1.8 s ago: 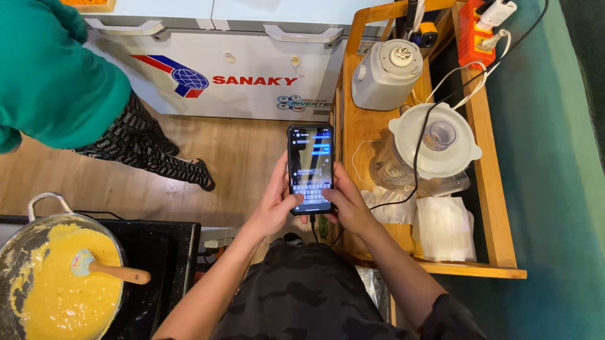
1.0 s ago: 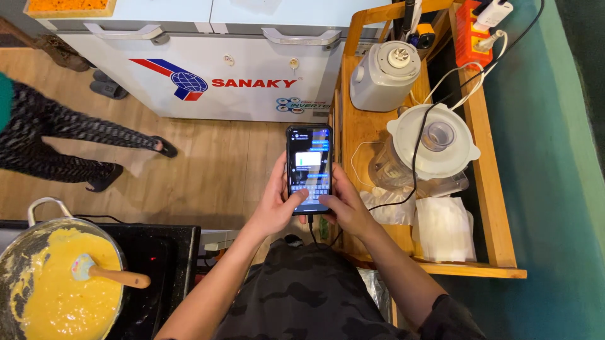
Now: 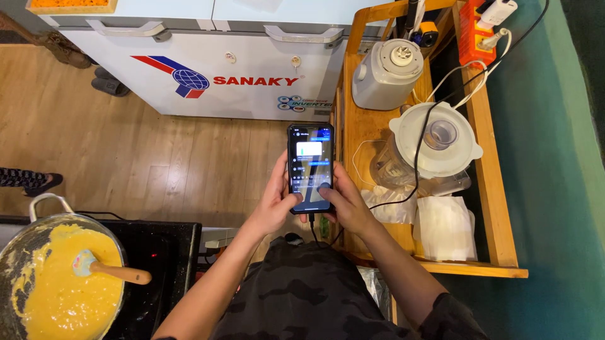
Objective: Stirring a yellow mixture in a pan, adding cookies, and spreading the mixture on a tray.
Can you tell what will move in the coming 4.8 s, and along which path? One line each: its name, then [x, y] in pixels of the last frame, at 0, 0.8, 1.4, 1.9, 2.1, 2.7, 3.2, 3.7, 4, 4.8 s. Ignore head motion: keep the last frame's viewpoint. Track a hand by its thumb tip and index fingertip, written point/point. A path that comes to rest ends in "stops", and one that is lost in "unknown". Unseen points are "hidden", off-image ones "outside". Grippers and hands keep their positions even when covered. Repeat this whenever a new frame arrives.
right hand: [320, 187]/[314, 174] [323, 190]/[316, 174] [321, 190]/[315, 173] [320, 178]/[315, 170] [318, 192]/[315, 173] [313, 195]/[312, 171] [319, 195]/[315, 174] stops

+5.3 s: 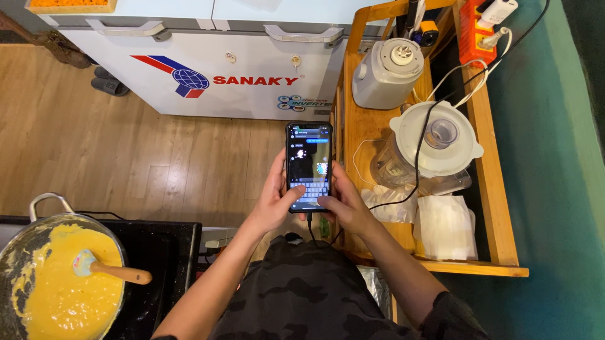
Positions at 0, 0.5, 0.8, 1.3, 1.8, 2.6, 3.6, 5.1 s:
left hand: [303, 189]/[296, 146] [292, 174]/[295, 145] [292, 176]/[295, 147] [301, 190]/[295, 147] [300, 194]/[293, 148] [299, 199]/[296, 146] [302, 193]/[295, 147] [303, 196]/[296, 146]
right hand: [319, 198]/[311, 169] [319, 199]/[311, 170] [318, 200]/[311, 171] [318, 199]/[311, 169] [317, 200]/[312, 173] [314, 199]/[312, 171] [317, 185]/[312, 170] [325, 181]/[314, 172]

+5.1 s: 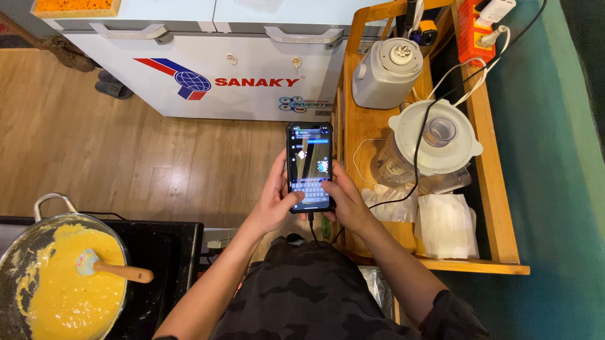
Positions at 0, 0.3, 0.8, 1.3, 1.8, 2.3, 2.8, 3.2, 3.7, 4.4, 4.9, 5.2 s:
left hand: [302, 195]/[295, 146] [303, 196]/[295, 145] [297, 195]/[297, 146] [298, 204]/[296, 146] [306, 205]/[295, 142] [289, 172]/[294, 144] [299, 173]/[296, 147] [298, 172]/[297, 145] [288, 163]/[295, 152] [286, 165]/[295, 155] [301, 173]/[297, 152] [296, 159]/[292, 166]
right hand: [325, 180]/[313, 171] [323, 182]/[314, 171] [322, 186]/[314, 173] [322, 187]/[313, 171] [320, 192]/[313, 169] [317, 197]/[313, 169] [305, 205]/[309, 164] [306, 191]/[310, 167] [302, 206]/[307, 169] [300, 202]/[305, 172] [304, 196]/[306, 167] [301, 203]/[307, 172]

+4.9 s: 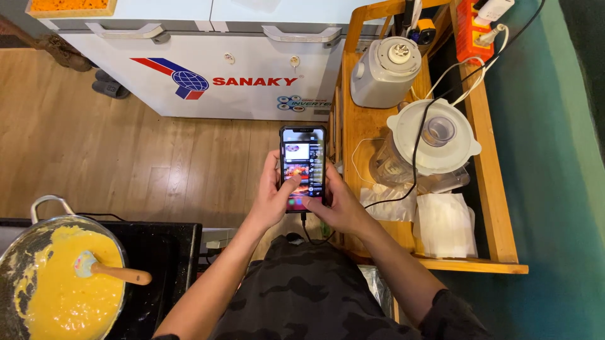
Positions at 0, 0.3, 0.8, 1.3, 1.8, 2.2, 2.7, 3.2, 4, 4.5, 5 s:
smartphone in black case: [302, 169] [300, 171] [299, 168] [290, 165] [284, 168] [283, 166] [299, 155] [297, 156] [301, 167] [337, 193] [391, 209]
left hand: [299, 174]/[294, 153] [293, 160]/[290, 167] [277, 151]/[286, 164] [254, 142]/[293, 137] [249, 150]/[291, 141] [271, 128]/[270, 149] [310, 156]/[298, 143] [309, 167]/[295, 146] [295, 159]/[291, 145] [333, 162]/[352, 166] [390, 177]/[384, 183]
right hand: [302, 198]/[303, 169] [299, 204]/[304, 174] [299, 208]/[306, 172] [303, 211]/[312, 164] [305, 210]/[324, 187] [298, 211]/[311, 178] [302, 204]/[315, 179] [300, 207]/[312, 180] [298, 199]/[303, 183] unknown

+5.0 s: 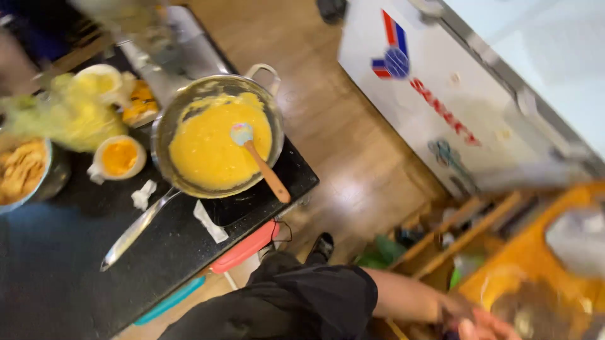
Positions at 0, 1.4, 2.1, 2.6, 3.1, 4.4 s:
blue spatula with wooden handle: [260, 162] [231, 117] [243, 134] [255, 100] [247, 68] [218, 107]
left hand: [488, 304]/[476, 302] [156, 213]/[151, 213] [143, 207]/[142, 216] [154, 210]/[146, 220] [156, 213]/[148, 224] [148, 215]/[145, 225]
right hand: [452, 307]/[464, 298] [225, 94]/[238, 126] [244, 100]/[267, 125] [240, 56]/[254, 80] [243, 28]/[261, 61] [230, 74]/[234, 90]

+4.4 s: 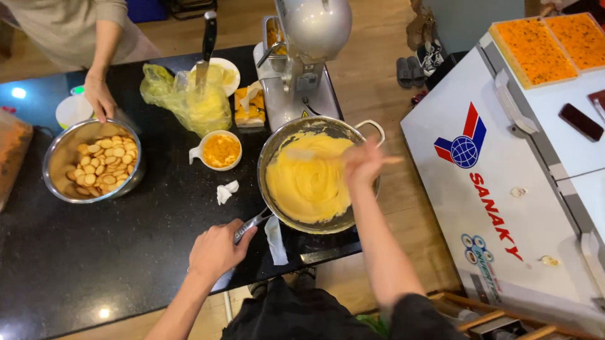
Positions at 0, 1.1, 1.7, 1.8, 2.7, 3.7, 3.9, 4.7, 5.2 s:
blue spatula with wooden handle: [342, 158] [389, 158] [376, 212] [358, 215] [343, 156] [376, 159] [351, 169] [366, 185] [331, 175]
left hand: [251, 232]/[241, 237] [254, 226]/[241, 229] [254, 221]/[239, 231] [255, 222]/[241, 230] [252, 227]/[244, 232] [255, 225]/[242, 233] [254, 225]/[242, 232] [255, 222]/[246, 225] [256, 220]/[250, 221]
right hand: [370, 139]/[368, 153] [417, 141]/[416, 166] [400, 197]/[393, 222] [378, 199]/[376, 222] [366, 142]/[365, 151] [397, 119]/[394, 143] [377, 153]/[374, 165] [395, 166]/[395, 192] [352, 155]/[359, 176]

